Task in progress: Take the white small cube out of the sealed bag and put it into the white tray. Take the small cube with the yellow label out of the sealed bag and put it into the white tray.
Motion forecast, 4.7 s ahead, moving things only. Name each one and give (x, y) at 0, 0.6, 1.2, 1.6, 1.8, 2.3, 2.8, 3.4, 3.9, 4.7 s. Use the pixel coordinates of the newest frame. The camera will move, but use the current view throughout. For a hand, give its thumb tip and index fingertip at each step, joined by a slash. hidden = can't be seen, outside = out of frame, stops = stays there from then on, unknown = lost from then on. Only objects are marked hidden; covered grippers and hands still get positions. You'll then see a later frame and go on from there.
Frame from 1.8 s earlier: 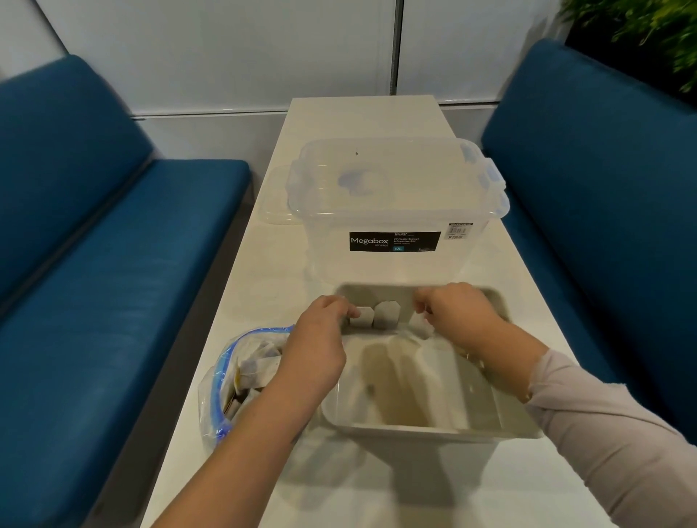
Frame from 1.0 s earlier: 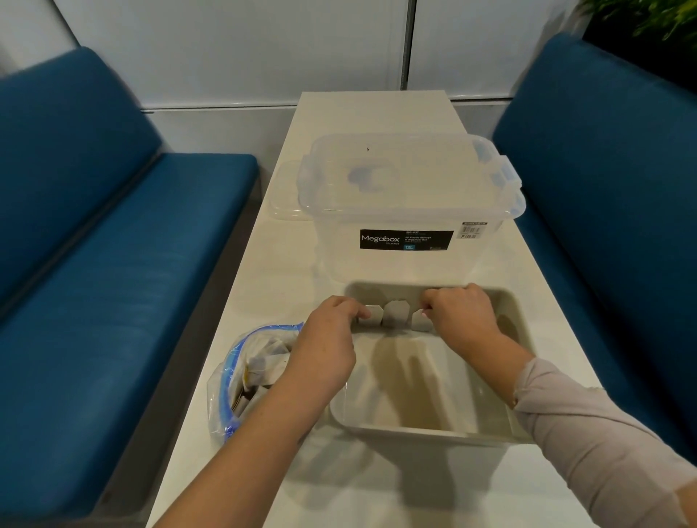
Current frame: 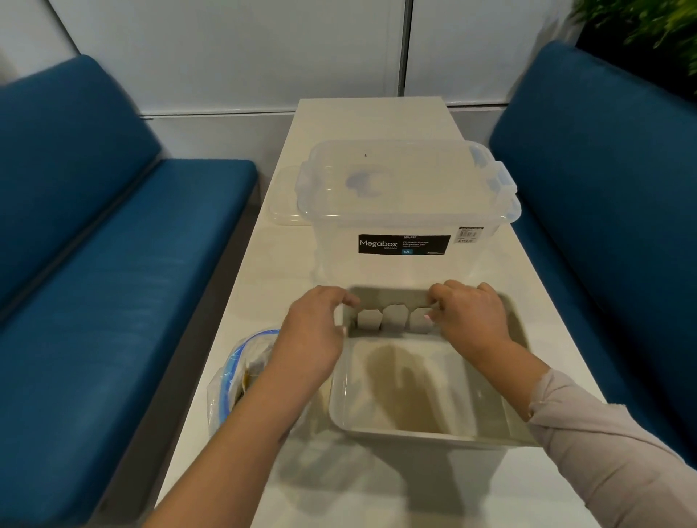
white tea bag: (420, 320) (405, 324) stops
tea bag with yellow label: hidden hidden hidden (265, 337) (276, 319) (367, 313) (365, 323) stops
left hand: (335, 325)/(357, 300) (235, 357)/(240, 358) (232, 367)/(244, 359) (263, 349)/(262, 318) (269, 337)/(272, 324) (347, 373)/(332, 313) (350, 384)/(339, 326) (331, 356)/(334, 317) (240, 356)/(276, 351) (257, 358)/(262, 356)
right hand: (427, 308)/(434, 301) (279, 354)/(267, 348) (273, 363)/(270, 358) (274, 309)/(246, 309) (275, 298)/(266, 287) (378, 292)/(371, 292) (376, 306)/(371, 307) (375, 308)/(370, 304) (326, 301)/(331, 293) (280, 375)/(274, 356)

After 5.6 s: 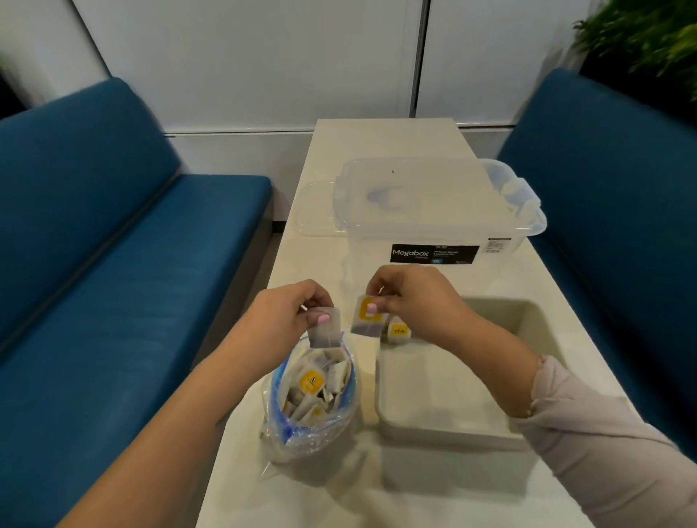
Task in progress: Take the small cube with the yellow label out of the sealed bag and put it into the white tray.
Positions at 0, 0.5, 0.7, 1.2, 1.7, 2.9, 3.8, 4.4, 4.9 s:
tea bag with yellow label: (369, 316) (437, 326) (431, 334) stops
tea bag with yellow label: (325, 328) (364, 327) (365, 331) (365, 336) (371, 322) (454, 316) (451, 333) (451, 336) (453, 338)
left hand: (328, 307)/(334, 304) (366, 312)/(371, 309) (367, 315)/(373, 312) (368, 320)/(373, 316) (372, 306)/(375, 301) (444, 308)/(442, 304) (400, 328)/(411, 304) (401, 326)/(413, 301) (396, 321)/(409, 298)
right hand: (367, 305)/(368, 299) (445, 314)/(438, 313) (440, 313)/(430, 314) (434, 314)/(426, 314) (411, 298)/(417, 300) (456, 301)/(461, 302) (468, 316)/(459, 317) (461, 323)/(458, 316) (461, 339)/(464, 319)

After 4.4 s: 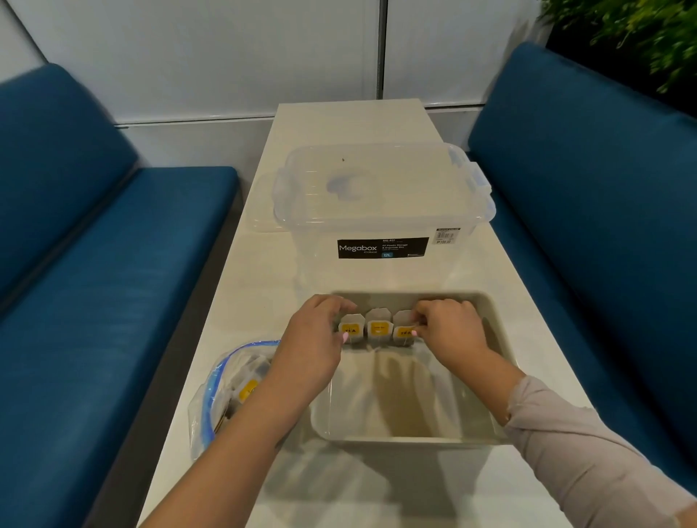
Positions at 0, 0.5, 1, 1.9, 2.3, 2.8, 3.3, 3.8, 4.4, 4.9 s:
tea bag with yellow label: hidden hidden hidden (239, 354) (209, 351) (213, 354) (223, 325) (317, 310) (344, 314) (349, 319)
tea bag with yellow label: hidden hidden (250, 395) (250, 395) (250, 395) (248, 395) (256, 362) (410, 298) (435, 324) (431, 327)
left hand: (343, 329)/(356, 302) (335, 326)/(348, 299) (225, 352)/(229, 356) (248, 361)/(238, 345) (205, 349)/(202, 350) (208, 354)/(202, 351) (222, 326)/(219, 317) (313, 310)/(314, 301) (340, 315)/(340, 303) (344, 320)/(343, 312)
right hand: (413, 319)/(411, 312) (412, 336)/(416, 314) (299, 331)/(297, 322) (240, 338)/(237, 336) (261, 373)/(237, 363) (252, 378)/(244, 372) (257, 351)/(256, 342) (411, 281)/(408, 284) (449, 310)/(442, 313) (446, 311)/(438, 313)

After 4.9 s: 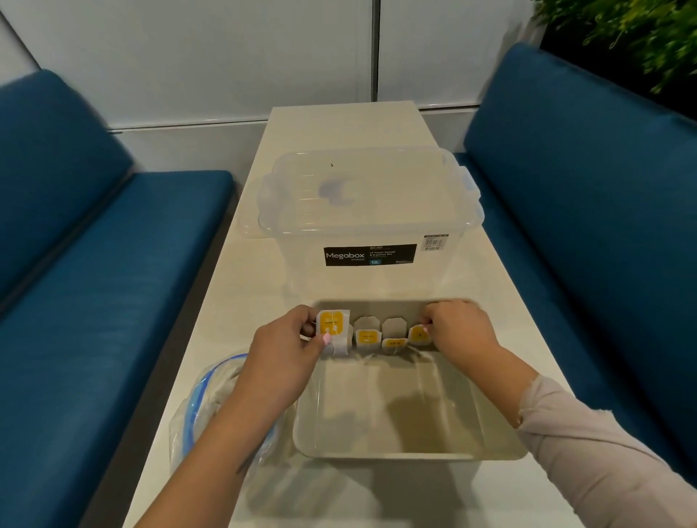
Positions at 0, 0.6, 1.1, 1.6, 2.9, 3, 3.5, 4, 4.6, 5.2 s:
tea bag with yellow label: (333, 330) (371, 329) (419, 325) (422, 340) (421, 345) stops
tea bag with yellow label: hidden hidden hidden hidden hidden hidden hidden hidden (221, 391) (185, 371)
left hand: (328, 331)/(327, 323) (366, 330)/(364, 319) (372, 330)/(373, 309) (340, 345)/(347, 327) (290, 329)/(305, 316) (270, 330)/(287, 319) (207, 384)/(207, 379) (193, 404)/(202, 391) (192, 383)/(187, 360) (182, 364)/(177, 355)
right hand: (435, 319)/(427, 321) (391, 307)/(389, 303) (423, 308)/(421, 306) (437, 321)/(427, 320) (405, 316)/(406, 307) (389, 312)/(389, 303) (256, 358)/(249, 350) (225, 405)/(226, 398) (228, 373)/(229, 371) (206, 373)/(216, 367)

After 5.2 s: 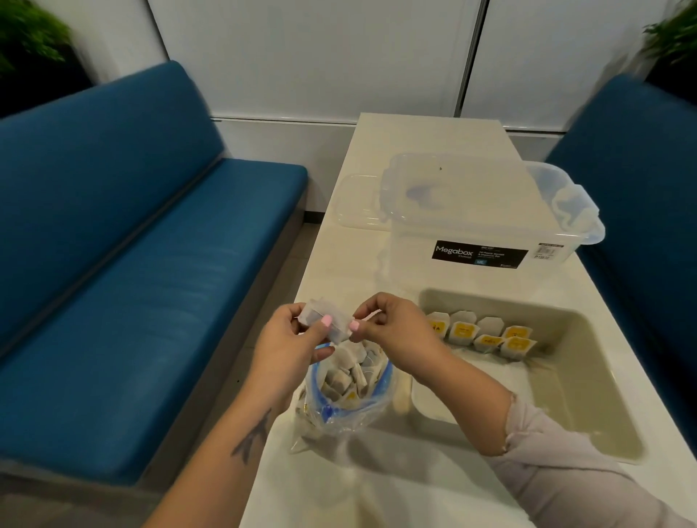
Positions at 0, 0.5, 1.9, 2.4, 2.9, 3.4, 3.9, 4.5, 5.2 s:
tea bag with yellow label: (328, 321) (319, 326) (458, 314) (462, 318) (467, 323) (521, 330) (552, 319) (556, 343) (552, 352)
tea bag with yellow label: hidden hidden (567, 330) (551, 342) (545, 345) (548, 339) stops
left hand: (329, 314)/(321, 307) (324, 320)/(316, 312) (450, 309)/(440, 294) (454, 314)/(443, 296) (458, 318)/(449, 302) (514, 328)/(507, 315) (538, 319)/(540, 312) (441, 340)/(457, 319) (450, 339)/(462, 319)
right hand: (344, 326)/(352, 323) (350, 371)/(345, 373) (567, 308)/(558, 311) (561, 321)/(548, 323) (554, 327)/(549, 328) (546, 303)/(533, 290) (555, 309)/(559, 304) (562, 320)/(551, 325) (562, 326)/(554, 325)

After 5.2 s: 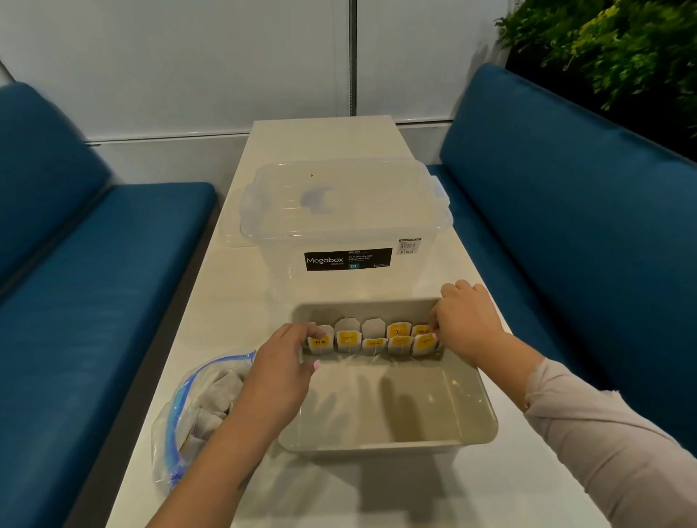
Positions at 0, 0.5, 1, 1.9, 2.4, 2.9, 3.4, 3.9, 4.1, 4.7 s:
tea bag with yellow label: (425, 344) (424, 350) (424, 347) (424, 345) (412, 349) (396, 355) stops
tea bag with yellow label: hidden hidden hidden hidden hidden hidden hidden (216, 388) (196, 367) (170, 382)
left hand: (317, 357)/(326, 334) (341, 357)/(346, 333) (344, 358)/(348, 336) (323, 356)/(328, 335) (206, 360)/(215, 350) (174, 410)/(173, 374) (179, 405)/(180, 376) (192, 400)/(183, 368) (183, 389)/(178, 343) (180, 379)/(181, 373)
right hand: (432, 315)/(429, 315) (423, 329)/(421, 329) (426, 325)/(422, 320) (426, 321)/(423, 317) (319, 319)/(323, 312) (222, 385)/(229, 386) (221, 390)/(230, 388) (210, 381)/(207, 362) (202, 353)/(199, 343) (230, 384)/(224, 385)

